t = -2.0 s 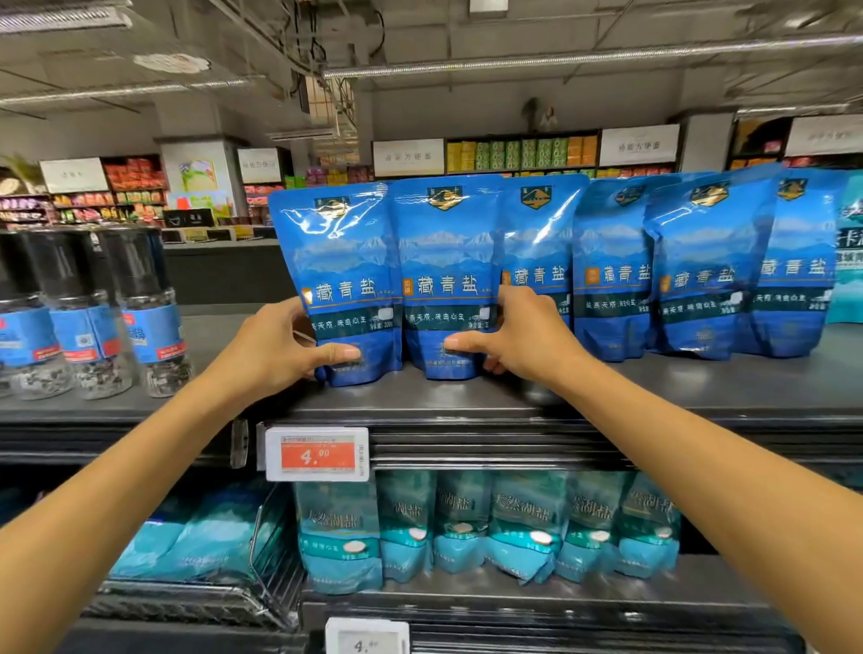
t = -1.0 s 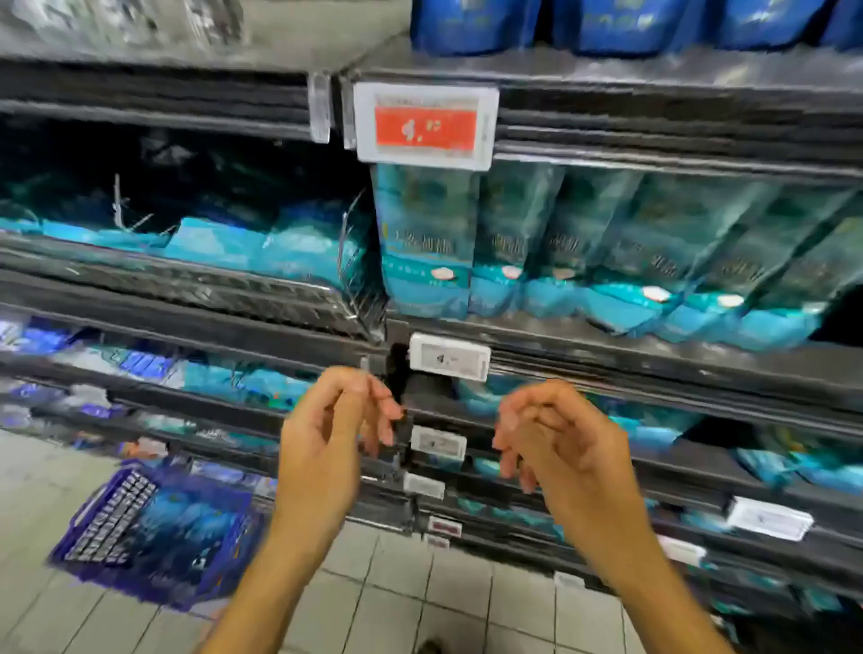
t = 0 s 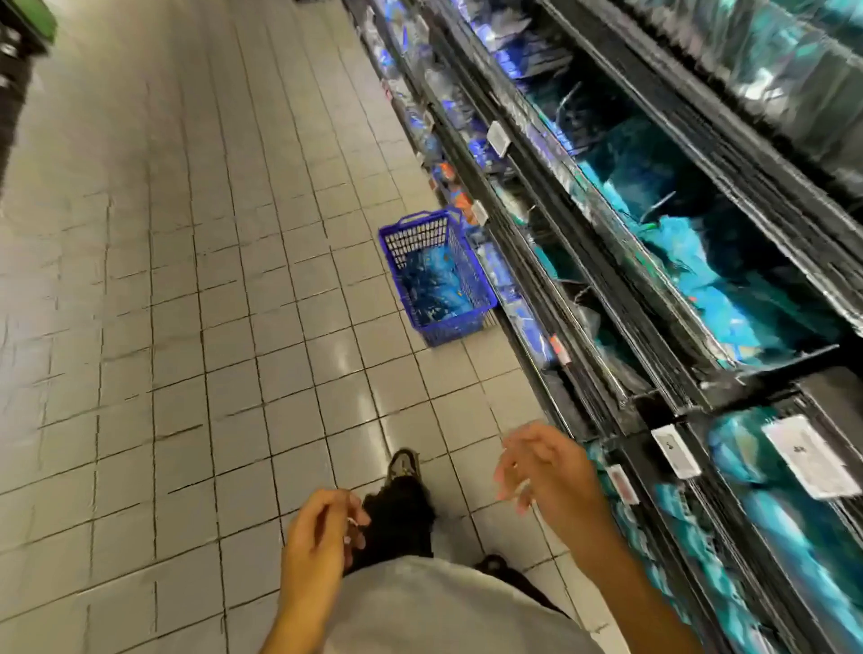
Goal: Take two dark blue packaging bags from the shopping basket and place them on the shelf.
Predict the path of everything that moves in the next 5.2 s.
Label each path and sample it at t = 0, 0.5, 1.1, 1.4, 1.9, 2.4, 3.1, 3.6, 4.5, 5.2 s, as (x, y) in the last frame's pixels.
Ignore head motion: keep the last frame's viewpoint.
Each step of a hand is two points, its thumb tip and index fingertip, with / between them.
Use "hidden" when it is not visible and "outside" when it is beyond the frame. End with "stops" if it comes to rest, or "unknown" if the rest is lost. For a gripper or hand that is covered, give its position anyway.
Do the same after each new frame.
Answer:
dark blue salt bag: hidden hidden hidden hidden hidden hidden (432, 278) (423, 269) (403, 181) (416, 108)
dark blue salt bag: hidden hidden hidden hidden hidden (444, 295) (444, 296) (438, 294) (412, 195) (440, 136)
left hand: (339, 498)/(363, 510) (248, 334)/(263, 337) (288, 188)/(301, 198) (337, 160)/(344, 168) (399, 234)/(398, 234) (422, 264)/(415, 254) (425, 285)/(418, 278) (421, 276)/(421, 277) (401, 181)/(409, 187) (416, 94)/(431, 118)
right hand: (504, 443)/(499, 449) (403, 310)/(395, 312) (431, 229)/(425, 230) (410, 199)/(403, 194) (435, 265)/(431, 263) (433, 298)/(450, 313) (429, 299)/(450, 309) (434, 300)/(441, 307) (419, 186)/(401, 189) (437, 130)/(457, 144)

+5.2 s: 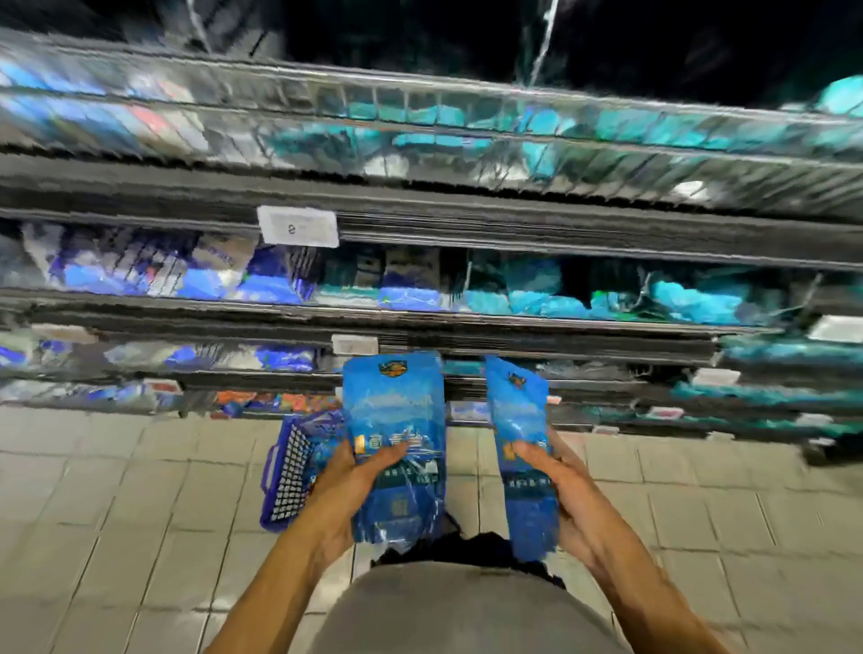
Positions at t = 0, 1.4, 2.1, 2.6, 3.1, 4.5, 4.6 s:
dark blue salt bag: (396, 448) outside outside outside outside outside outside
dark blue salt bag: (523, 456) outside outside outside outside outside outside
left hand: (414, 446)/(393, 426) outside outside outside outside outside outside
right hand: (509, 454)/(499, 428) outside outside outside outside outside outside

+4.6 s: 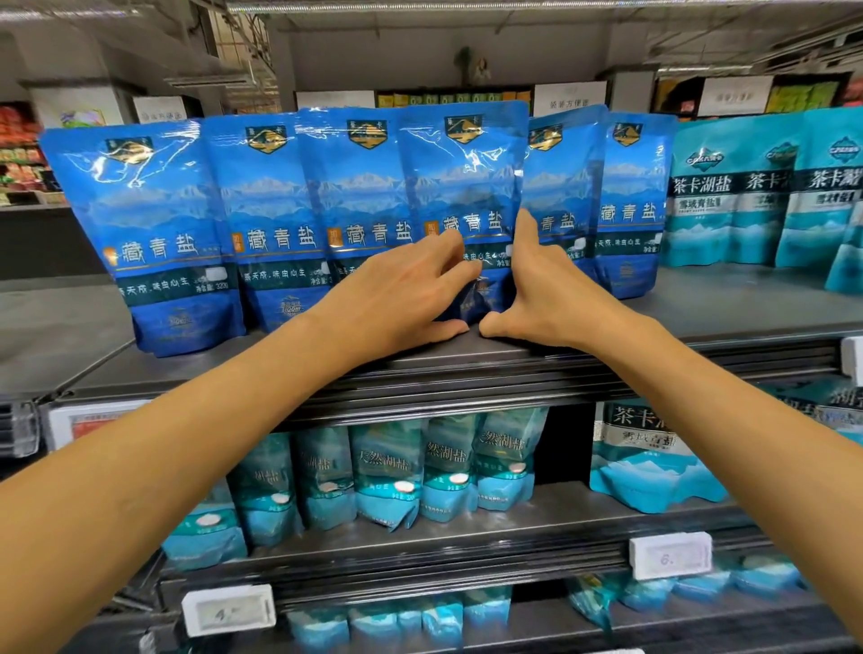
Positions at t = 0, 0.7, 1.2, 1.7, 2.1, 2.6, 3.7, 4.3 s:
dark blue salt bag: (465, 210) (469, 215) (476, 214) (473, 215) (476, 225) (476, 225) hidden hidden
left hand: (459, 313)/(456, 261) (464, 301)/(454, 277) (456, 313)/(452, 306) (438, 307)/(439, 299) (423, 281)/(415, 286) (223, 585)/(251, 596) unknown
right hand: (477, 318)/(508, 215) (473, 327)/(499, 257) (479, 277)/(485, 267) (481, 250)/(494, 266) (514, 238)/(533, 250) (416, 541)/(406, 569) outside outside

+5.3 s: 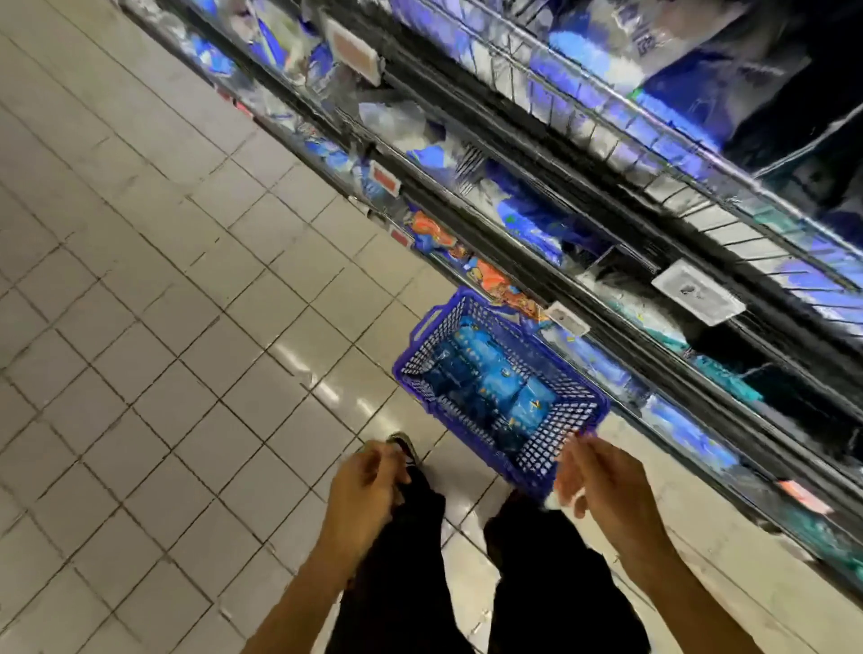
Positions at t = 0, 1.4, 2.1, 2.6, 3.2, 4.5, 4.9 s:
dark blue salt bag: hidden (466, 347) (459, 364) (473, 388) outside hidden hidden
dark blue salt bag: hidden (484, 367) (503, 395) (586, 448) outside hidden hidden
left hand: (390, 449)/(407, 467) (476, 364)/(452, 347) (465, 373)/(469, 368) (467, 392)/(482, 399) outside unknown
right hand: (573, 439)/(561, 470) (472, 374)/(478, 372) (507, 398)/(506, 392) (588, 454)/(574, 431) outside unknown

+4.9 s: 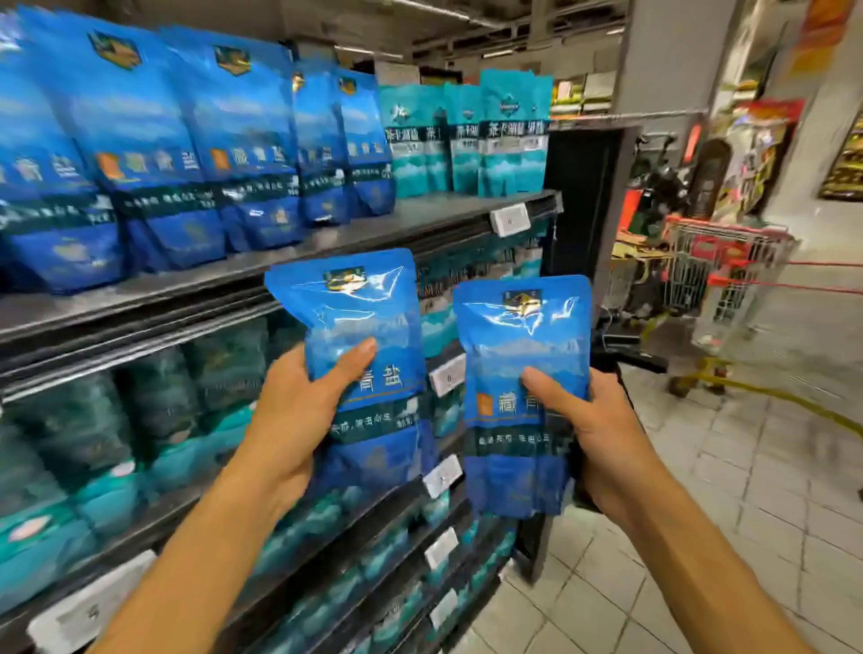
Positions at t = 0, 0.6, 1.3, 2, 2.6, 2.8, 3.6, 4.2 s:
dark blue salt bag: (364, 371) (332, 132) (351, 131) (341, 131) (384, 124) (384, 124) hidden hidden
dark blue salt bag: (522, 394) (406, 114) (397, 133) (391, 134) (435, 122) (435, 122) hidden hidden
left hand: (372, 347)/(374, 336) (341, 126)/(326, 123) (356, 191)/(321, 189) (337, 208)/(307, 194) (340, 243)/(337, 270) (303, 413)/(324, 425) outside unknown
right hand: (528, 378)/(516, 361) (399, 114)/(391, 108) (395, 170)/(385, 155) (395, 166)/(402, 158) (413, 234)/(419, 242) (388, 362)/(393, 369) outside outside

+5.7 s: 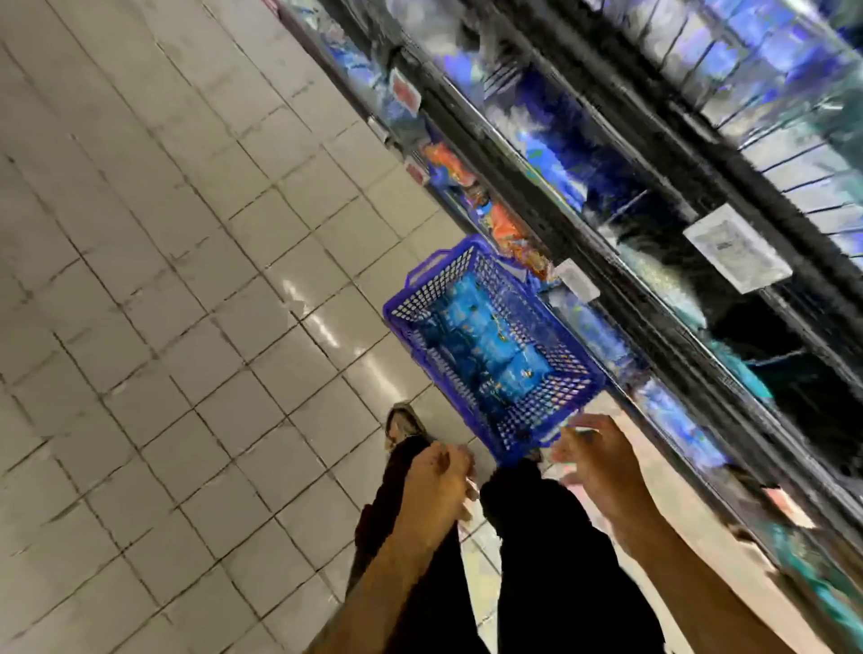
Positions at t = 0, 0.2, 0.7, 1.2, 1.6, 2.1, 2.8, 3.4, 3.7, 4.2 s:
dark blue salt bag: (518, 378) (518, 378) (518, 378) (515, 371) (502, 374) (531, 412) outside hidden hidden hidden
left hand: (457, 451)/(474, 471) (483, 386)/(481, 400) (486, 365)/(472, 352) (487, 374)/(479, 366) (490, 373)/(483, 364) (498, 427)/(504, 411) outside unknown
right hand: (560, 428)/(566, 422) (513, 403)/(509, 408) unknown

